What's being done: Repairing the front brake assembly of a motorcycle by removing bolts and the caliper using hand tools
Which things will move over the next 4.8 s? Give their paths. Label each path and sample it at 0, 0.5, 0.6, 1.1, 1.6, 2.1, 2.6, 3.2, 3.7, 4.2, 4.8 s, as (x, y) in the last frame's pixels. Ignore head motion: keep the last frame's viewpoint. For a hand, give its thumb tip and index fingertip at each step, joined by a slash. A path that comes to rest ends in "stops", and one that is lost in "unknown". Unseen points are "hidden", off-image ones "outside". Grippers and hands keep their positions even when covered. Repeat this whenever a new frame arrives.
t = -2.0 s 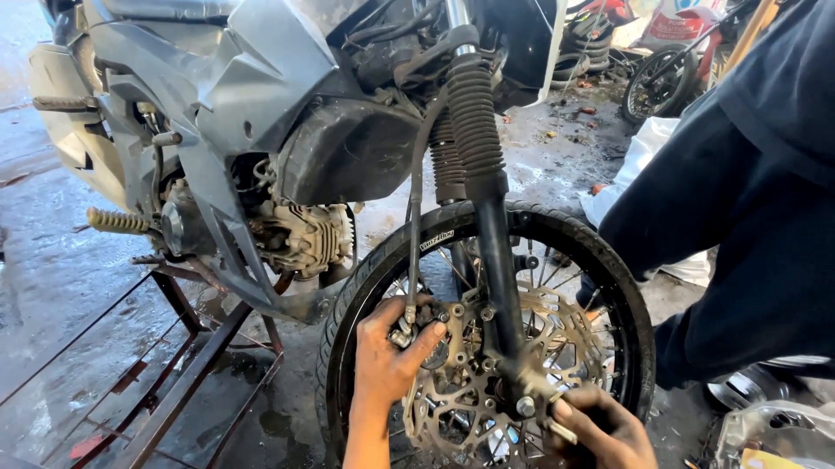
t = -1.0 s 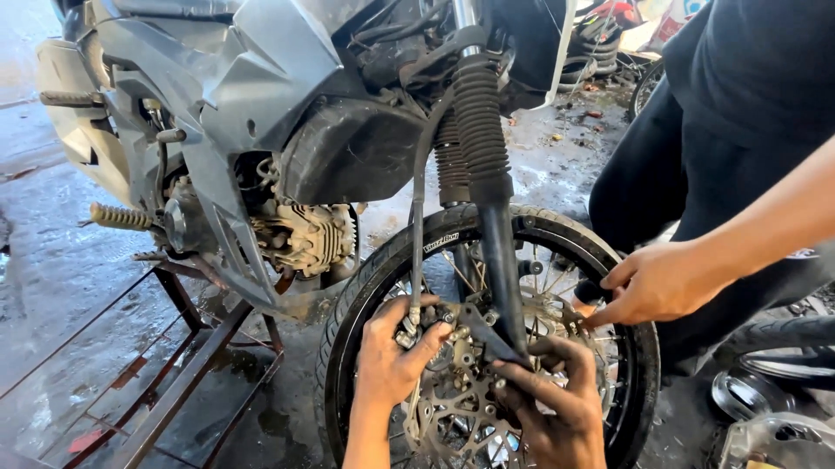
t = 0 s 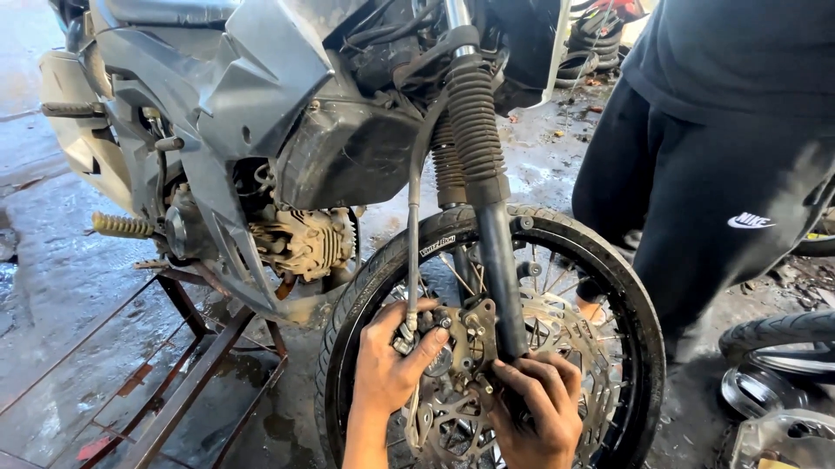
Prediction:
dark caliper adapter bracket with bolts: (509, 400) (504, 403) (504, 404) (489, 397) (478, 381) (477, 380) (471, 382) (490, 402) (518, 424) outside outside
front brake caliper: (447, 345) (448, 349) (447, 350) (446, 350) (443, 349) (442, 347) (441, 349) (444, 351) (445, 350) (416, 351) (416, 351)
left hand: (441, 330)/(436, 306) (442, 330)/(436, 305) (442, 329)/(436, 303) (444, 330)/(437, 304) (444, 328)/(437, 304) (442, 329)/(436, 305) (442, 331)/(436, 306) (440, 334)/(434, 305) (463, 363)/(416, 321) outside outside
right hand: (479, 385)/(499, 363) (478, 384)/(495, 375) (476, 388)/(494, 377) (467, 393)/(486, 369) (462, 387)/(477, 358) (458, 393)/(460, 383) (460, 393)/(458, 397) (472, 393)/(480, 391) (493, 418)/(503, 422) outside outside

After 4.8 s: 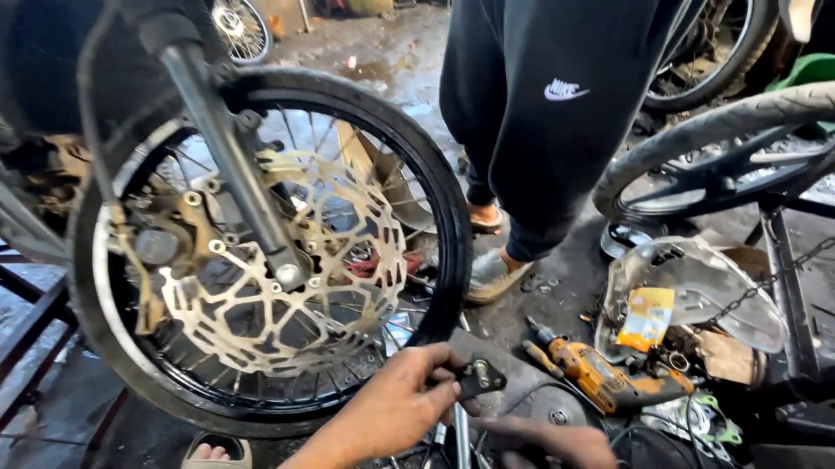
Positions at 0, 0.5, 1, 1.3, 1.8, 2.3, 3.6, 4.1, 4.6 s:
dark caliper adapter bracket with bolts: (478, 378) (522, 434) (521, 458) (523, 464) (418, 465) outside outside outside hidden
left hand: (450, 392)/(468, 386) (506, 442)/(510, 425) outside/(507, 431) outside/(515, 435) outside outside outside outside outside/(231, 468)
right hand: (508, 453)/(487, 415) (541, 468)/(537, 448) outside/(533, 459) outside/(527, 459) (541, 466)/(528, 446) outside outside outside outside

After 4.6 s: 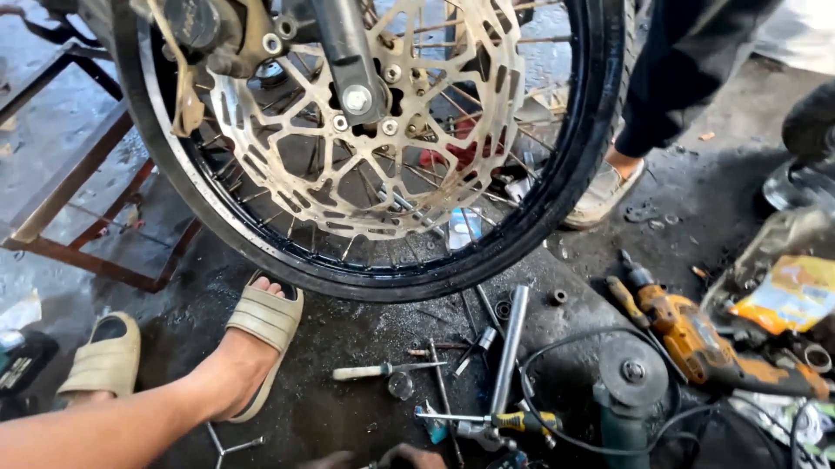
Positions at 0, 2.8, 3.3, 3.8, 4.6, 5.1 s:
left hand: (270, 353)/(285, 299) outside outside outside outside/(350, 462) (354, 467)/(355, 459)

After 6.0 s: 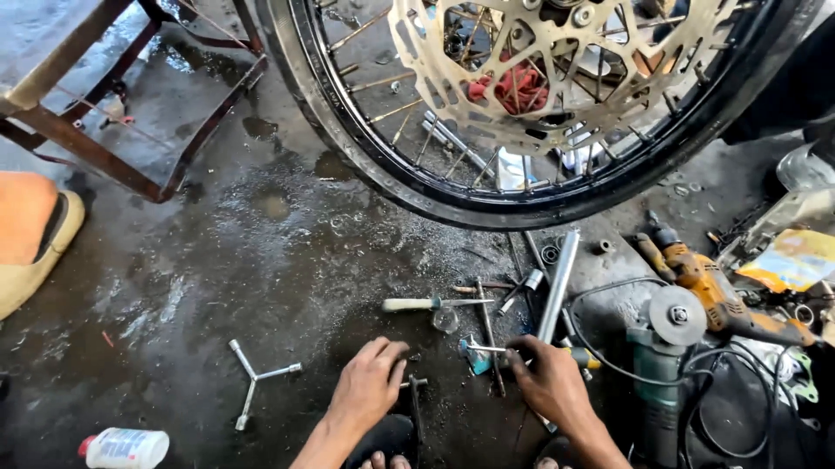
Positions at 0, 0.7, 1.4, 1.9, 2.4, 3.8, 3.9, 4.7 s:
dark T-handle wrench: (489, 335) (494, 330) (390, 417) (406, 403) (404, 399) (374, 386) (369, 393) (374, 383)
yellow and black screwdriver: (555, 356) (560, 400) stops
left hand: (404, 362)/(406, 348) (414, 327)/(412, 289) (388, 370)/(391, 360) (403, 364)/(402, 340) (401, 371)/(389, 359) (360, 356)/(361, 346) (361, 358)/(360, 341) (358, 346)/(360, 333)
right hand: (509, 355)/(507, 352) (481, 319)/(498, 328) (404, 405)/(419, 406) (425, 446)/(430, 428) (430, 450)/(416, 416) (406, 419)/(418, 413) (405, 411)/(421, 413) (410, 435)/(421, 421)

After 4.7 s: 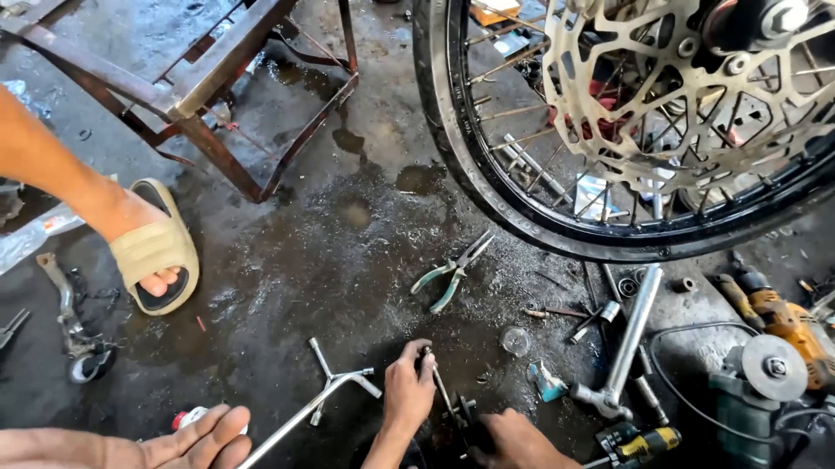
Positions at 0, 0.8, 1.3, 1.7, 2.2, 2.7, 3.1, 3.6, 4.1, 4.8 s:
silver L-shaped wrench: (300, 416) (302, 441) (512, 407) (507, 419) (495, 410) (475, 412) (507, 416) (503, 407) (497, 418) (497, 418)
left hand: (429, 355)/(431, 342) (229, 442)/(268, 415) (441, 362)/(426, 335) (442, 366)/(428, 336) (437, 369)/(422, 342) (443, 372)/(429, 344) (432, 372)/(418, 343) (478, 418)/(455, 387) (471, 432)/(453, 408) (474, 426)/(451, 407)
right hand: (471, 450)/(481, 438) (344, 421)/(327, 405) (524, 414)/(511, 390) (509, 426)/(508, 411) (506, 415)/(507, 412) (492, 400)/(495, 407) (509, 427)/(518, 418) (503, 423)/(501, 398) (501, 433)/(496, 409) (495, 430)/(497, 405)

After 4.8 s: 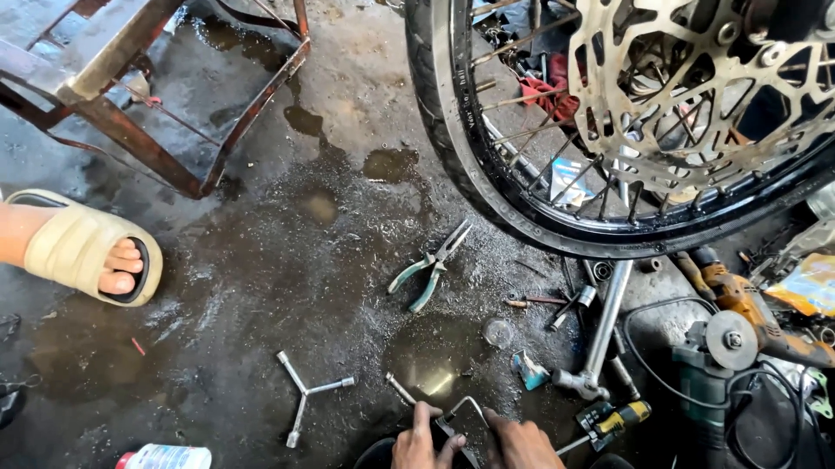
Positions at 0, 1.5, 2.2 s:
dark caliper adapter bracket with bolts: (446, 435) (463, 424) (458, 431)
dark T-handle wrench: (414, 401) (443, 386) (431, 374)
silver L-shaped wrench: (478, 410) (493, 395) (489, 408)
left hand: (465, 434)/(438, 414) (466, 402)/(453, 372) (413, 335)/(431, 341)
right hand: (486, 435)/(484, 407) (497, 408)/(493, 411) (494, 425)/(495, 411)

